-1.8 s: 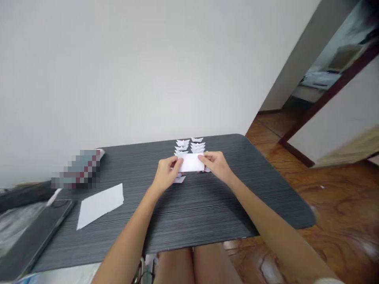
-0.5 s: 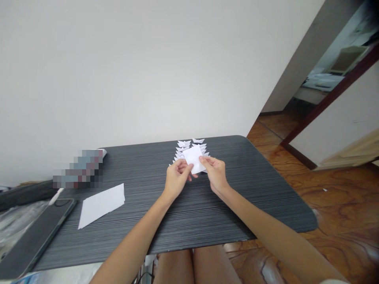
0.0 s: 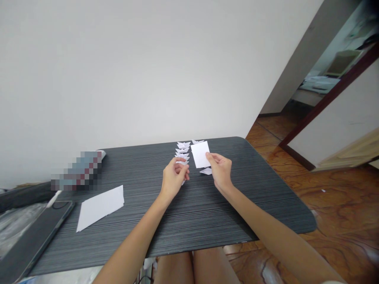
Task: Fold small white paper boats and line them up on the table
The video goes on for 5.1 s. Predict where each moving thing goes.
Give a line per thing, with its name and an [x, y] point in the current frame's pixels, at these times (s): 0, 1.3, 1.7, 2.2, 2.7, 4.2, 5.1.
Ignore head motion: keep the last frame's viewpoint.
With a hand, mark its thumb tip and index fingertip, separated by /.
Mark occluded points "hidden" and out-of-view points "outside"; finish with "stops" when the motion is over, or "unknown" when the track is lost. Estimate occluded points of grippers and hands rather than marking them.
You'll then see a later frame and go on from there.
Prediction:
white paper piece for folding: [201, 154] [193, 167] [194, 167] [193, 164] [192, 169] [192, 170] [195, 171]
left hand: [191, 166]/[189, 161] [185, 163]/[188, 162] [190, 167]/[192, 170] [196, 169]/[191, 165] [197, 169]/[194, 162] [191, 166]/[191, 164] [192, 165]/[190, 163]
right hand: [206, 155]/[203, 156] [201, 165]/[196, 163] [200, 165]/[196, 165] [199, 165]/[196, 162] [199, 165]/[198, 167] [197, 167]/[195, 161] [197, 165]/[199, 164]

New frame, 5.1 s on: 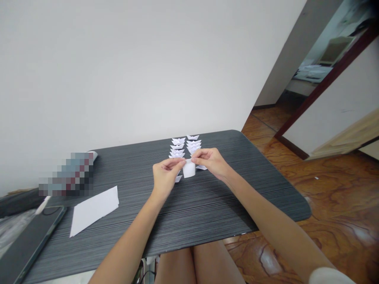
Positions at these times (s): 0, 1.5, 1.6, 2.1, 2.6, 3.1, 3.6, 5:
white paper piece for folding: [189, 168] [194, 167] [191, 162] [191, 167] [188, 169] [190, 172] [190, 165] [194, 158]
left hand: [186, 162]/[184, 160] [185, 164]/[185, 165] [184, 163]/[182, 164] [187, 165]/[186, 161] [189, 168]/[185, 173] [188, 164]/[184, 172] [188, 164]/[185, 169] [175, 160]/[178, 161]
right hand: [191, 161]/[193, 161] [189, 167]/[190, 171] [189, 163]/[188, 169] [190, 167]/[194, 169] [188, 173]/[189, 176] [188, 163]/[189, 168] [191, 156]/[189, 161] [197, 151]/[194, 158]

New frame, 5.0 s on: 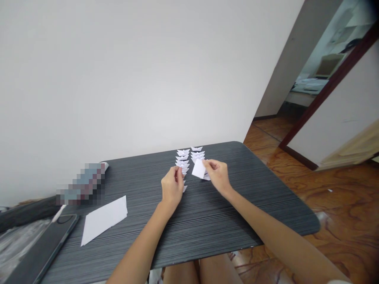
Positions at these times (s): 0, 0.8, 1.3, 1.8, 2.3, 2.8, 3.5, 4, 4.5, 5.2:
white paper piece for folding: [199, 169] [192, 172] [193, 173] [191, 178] [193, 177] [193, 179] [195, 173] [197, 173] [197, 174] [200, 174]
left hand: [182, 171]/[185, 171] [196, 175]/[191, 163] [195, 174]/[193, 163] [186, 175]/[188, 166] [184, 168]/[190, 167] [190, 172]/[190, 171] [191, 171]/[190, 172] [191, 170]/[193, 173] [191, 172]/[193, 175] [195, 173]/[196, 183]
right hand: [202, 162]/[200, 168] [195, 168]/[188, 169] [196, 167]/[189, 169] [196, 169]/[195, 172] [195, 169]/[196, 170] [193, 171]/[192, 175] [195, 170]/[195, 167] [198, 171]/[191, 172] [200, 175]/[191, 176] [202, 174]/[195, 176]

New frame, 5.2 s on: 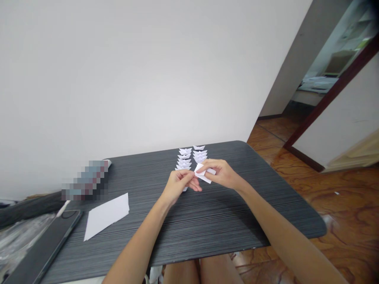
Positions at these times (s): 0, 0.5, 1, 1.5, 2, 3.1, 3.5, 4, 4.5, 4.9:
white paper piece for folding: [203, 173] [200, 169] [201, 170] [201, 172] [200, 170] [197, 176] [201, 168] [199, 167] stops
left hand: [197, 172]/[198, 182] [194, 170]/[196, 177] [195, 171]/[198, 180] [200, 178]/[199, 184] [200, 174]/[199, 184] [200, 176]/[199, 185] [196, 172]/[195, 171] [193, 172]/[193, 169] [194, 174]/[195, 173] [193, 170]/[196, 171]
right hand: [204, 173]/[197, 174] [200, 170]/[196, 167] [202, 171]/[197, 171] [204, 172]/[199, 174] [199, 169]/[196, 166] [196, 173]/[194, 168] [200, 166]/[200, 165] [201, 170]/[199, 167] [198, 170]/[199, 170] [199, 167]/[202, 169]

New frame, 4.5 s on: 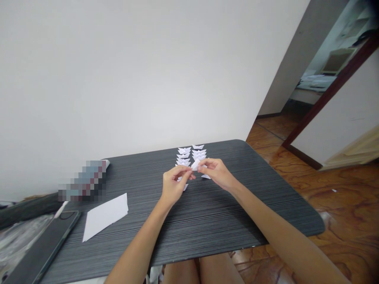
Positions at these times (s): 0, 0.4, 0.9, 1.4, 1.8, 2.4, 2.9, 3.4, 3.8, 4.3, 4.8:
white paper piece for folding: [196, 166] [197, 165] [197, 168] [199, 168] [199, 171] [199, 162] [196, 169] [193, 174] [197, 174] [203, 197] [207, 199]
left hand: [193, 173]/[194, 173] [192, 170]/[195, 170] [196, 173]/[196, 178] [197, 174]/[197, 182] [198, 175]/[197, 182] [189, 168]/[193, 165] [190, 168]/[193, 167] [189, 170]/[194, 170] [190, 171]/[194, 171] [203, 190]/[206, 188] [208, 207]/[208, 195]
right hand: [197, 169]/[197, 169] [198, 166]/[201, 169] [197, 169]/[202, 172] [197, 173]/[200, 158] [198, 173]/[196, 162] [201, 164]/[200, 159] [194, 177]/[193, 168] [196, 171]/[193, 169] [200, 172]/[195, 172] [205, 192]/[200, 184] [208, 194]/[207, 193]

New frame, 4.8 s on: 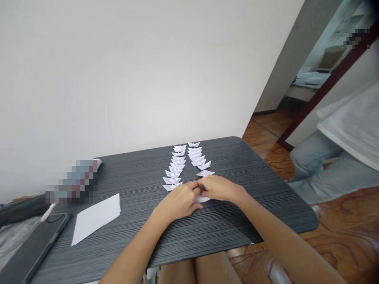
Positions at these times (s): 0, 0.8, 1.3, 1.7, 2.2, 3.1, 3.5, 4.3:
white paper piece for folding: [202, 198] [200, 193] [202, 193] [204, 192] [201, 186] [202, 181] stops
left hand: [202, 206]/[203, 194] [204, 202]/[197, 196] [205, 202]/[201, 196] [201, 196]/[206, 193] [198, 185]/[202, 184] [198, 182]/[196, 183] [204, 185]/[201, 179] [192, 179]/[191, 164]
right hand: [203, 193]/[202, 192] [203, 196]/[203, 198] [208, 198]/[206, 199] [209, 193]/[205, 194] [206, 187]/[203, 185] [209, 181]/[212, 181] [207, 183]/[213, 185] [210, 180]/[211, 178]

